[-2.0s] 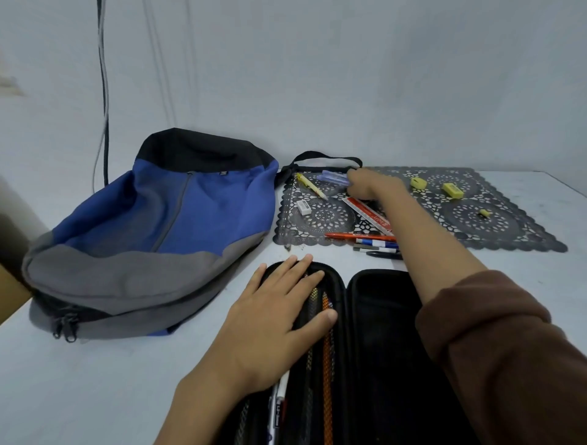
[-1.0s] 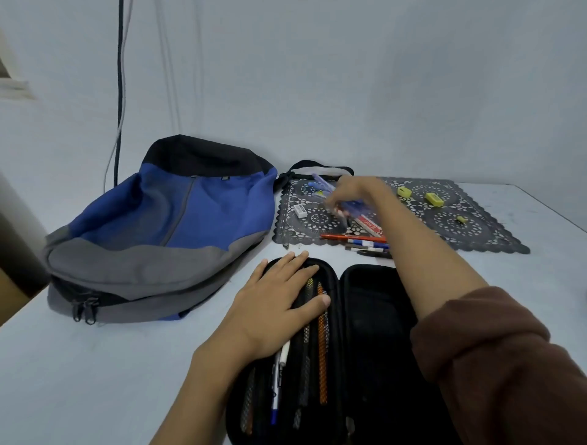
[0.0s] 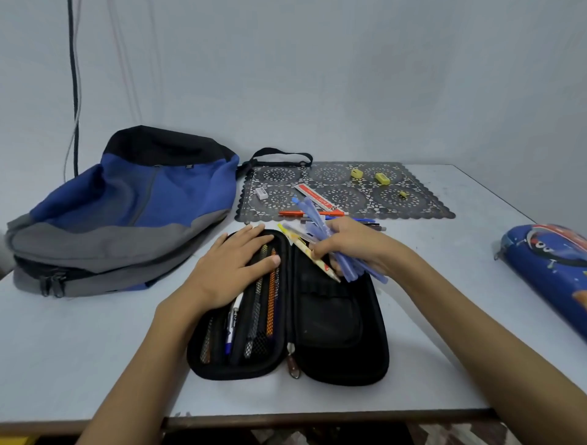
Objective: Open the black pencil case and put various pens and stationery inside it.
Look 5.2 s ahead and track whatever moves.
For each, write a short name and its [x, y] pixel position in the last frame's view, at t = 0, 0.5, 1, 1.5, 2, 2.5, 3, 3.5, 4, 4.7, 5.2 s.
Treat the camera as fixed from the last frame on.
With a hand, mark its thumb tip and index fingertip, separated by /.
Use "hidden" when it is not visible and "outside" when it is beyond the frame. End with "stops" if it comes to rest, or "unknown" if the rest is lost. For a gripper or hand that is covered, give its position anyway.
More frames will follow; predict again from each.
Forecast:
yellow pen: [309, 252] [302, 249] [306, 245] [303, 255] [302, 269] [302, 264] [302, 271] [301, 278] [303, 283] [302, 289] [302, 289]
translucent purple pen: [316, 241] [303, 234] [306, 228] [305, 232] [304, 245] [307, 237] [309, 229] [304, 236] [306, 235] [309, 224] [336, 252]
blue pen with light blue cap: [332, 239] [312, 227] [322, 222] [321, 230] [324, 245] [336, 220] [328, 231] [321, 240] [320, 243] [334, 230] [336, 209]
right hand: [313, 257]/[329, 241] [286, 243]/[306, 230] [296, 235]/[297, 215] [295, 243]/[299, 205] [295, 258]/[294, 233] [314, 225]/[318, 209] [303, 233]/[305, 228] [302, 239]/[304, 236] [306, 241]/[305, 236] [299, 231]/[304, 227] [345, 248]/[337, 241]

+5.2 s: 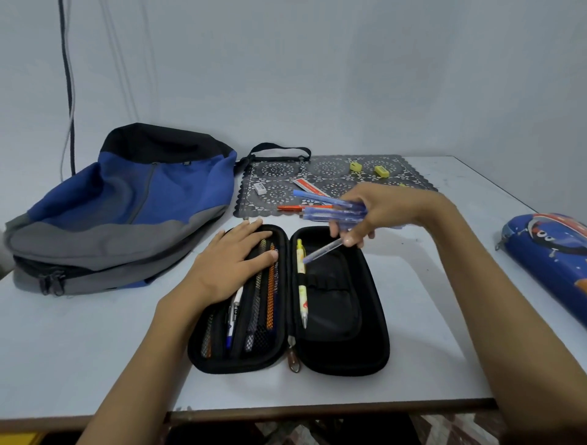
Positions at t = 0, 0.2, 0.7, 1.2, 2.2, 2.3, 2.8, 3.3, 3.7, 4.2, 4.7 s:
translucent purple pen: [335, 245] [337, 242] [310, 266] stops
translucent blue pen: hidden hidden hidden hidden [320, 240] [319, 265] [320, 282] stops
translucent blue pen: hidden hidden hidden hidden hidden hidden hidden [347, 246] [333, 250] [328, 252] [329, 264]
blue pen with light blue cap: [334, 202] [326, 206] [284, 234] [312, 181] [341, 196] [335, 205] [332, 220] [348, 233] [333, 240] [328, 245] [343, 228]
right hand: [344, 241]/[336, 234] [347, 237]/[337, 233] [314, 259]/[300, 260] [308, 221]/[302, 212] [314, 212]/[319, 213] [311, 225]/[316, 225] [318, 224]/[317, 228] [352, 246]/[341, 240] [336, 251]/[322, 243] [331, 257]/[316, 249] [349, 225]/[337, 227]

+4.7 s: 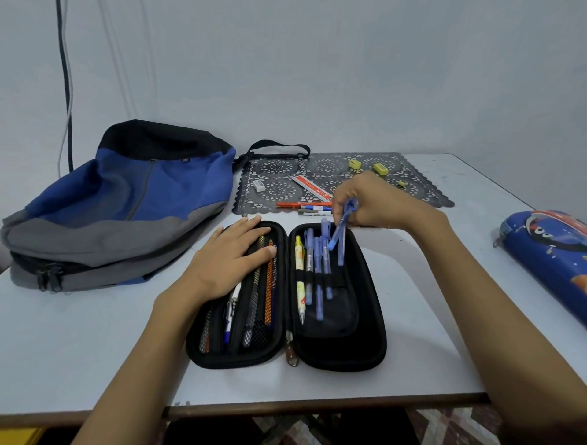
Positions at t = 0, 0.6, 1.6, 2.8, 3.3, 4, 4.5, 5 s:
translucent purple pen: [309, 266] [309, 266] [309, 266] [308, 276] [306, 284] [306, 284] [306, 282] hidden
translucent blue pen: [327, 259] [327, 259] [327, 259] [326, 280] [325, 283] [325, 283] [319, 276] hidden
translucent blue pen: [342, 239] [337, 258] [337, 261] [336, 273] [336, 282] [335, 283] [325, 270] hidden
blue pen with light blue cap: [342, 225] [332, 254] [323, 205] [353, 224] [357, 228] [350, 225] [352, 224] [346, 216]
left hand: [273, 248]/[272, 225] [273, 248]/[273, 225] [284, 242]/[289, 212] [303, 225]/[321, 230] [301, 231]/[320, 233] [312, 231]/[324, 238] [345, 216]/[326, 233] [289, 216]/[300, 216]
right hand: [348, 221]/[336, 224] [339, 245]/[325, 249] [320, 217]/[326, 221] [342, 237]/[335, 234] [340, 243]/[333, 241] [336, 239]/[335, 242] [340, 234]/[337, 240] [337, 226]/[330, 219]

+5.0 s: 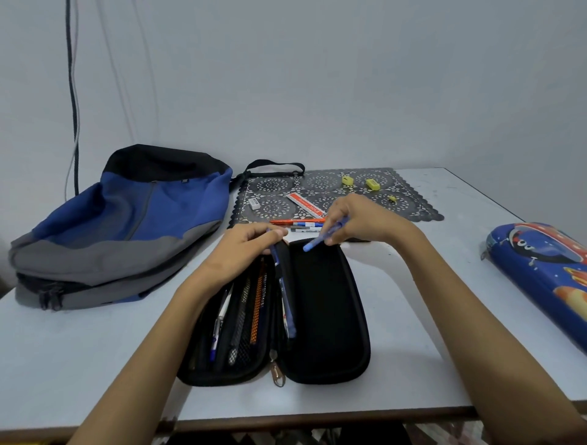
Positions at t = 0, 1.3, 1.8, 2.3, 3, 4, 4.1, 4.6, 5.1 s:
blue pen with light blue cap: [327, 233] [334, 310] stops
red and white ruler: [307, 206] [304, 202] [322, 195] [307, 310] [306, 321] stops
bunch of red, blue and black pens: [305, 226] [305, 226] [305, 226] [305, 226] [317, 228] [302, 216] [301, 216] [291, 219] [323, 207]
left hand: [278, 233]/[289, 233] [285, 230]/[278, 237] stops
right hand: [325, 242]/[319, 235] [317, 213]/[324, 207] [313, 197]/[312, 197] [302, 308]/[294, 264] [321, 224]/[318, 223] [298, 221]/[306, 217] [293, 224]/[298, 212] [291, 220]/[293, 213] [316, 232]/[327, 226]

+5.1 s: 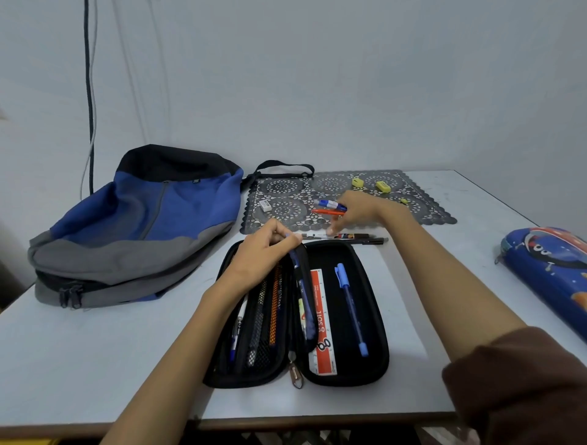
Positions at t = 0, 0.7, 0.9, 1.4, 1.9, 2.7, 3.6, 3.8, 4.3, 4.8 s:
bunch of red, blue and black pens: [337, 209] [356, 213] [358, 221] [352, 213] [337, 256] [328, 300] [329, 301] [328, 301] [329, 304] [334, 306]
right hand: [328, 234]/[339, 228] [335, 219]/[348, 221] [345, 245]/[356, 235] [332, 210]/[335, 214] [321, 248]/[311, 247] [339, 255]/[335, 253] [310, 269]/[307, 251] [309, 269]/[306, 254] [311, 265]/[302, 251] [311, 272]/[307, 254]

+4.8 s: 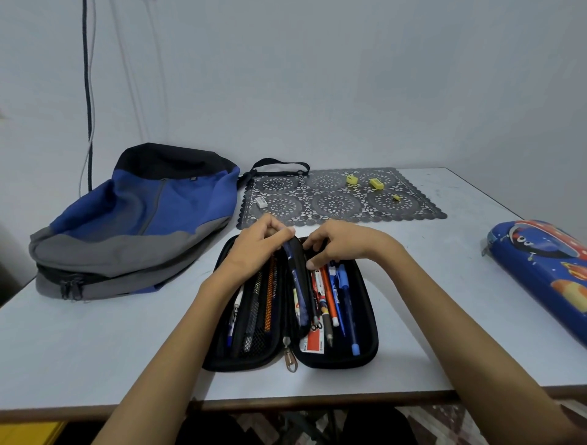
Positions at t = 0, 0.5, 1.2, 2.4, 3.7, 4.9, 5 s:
bunch of red, blue and black pens: [327, 297] [325, 299] [324, 300] [319, 306] stops
small yellow eraser: [396, 197] [396, 197] [396, 197] [396, 197] [396, 197] [307, 256] [308, 257]
right hand: [305, 264]/[301, 247] [309, 261]/[306, 254] [324, 277]/[306, 247] [306, 263]/[302, 266] [322, 228]/[317, 227] [312, 253]/[305, 252] [311, 251]/[305, 247]

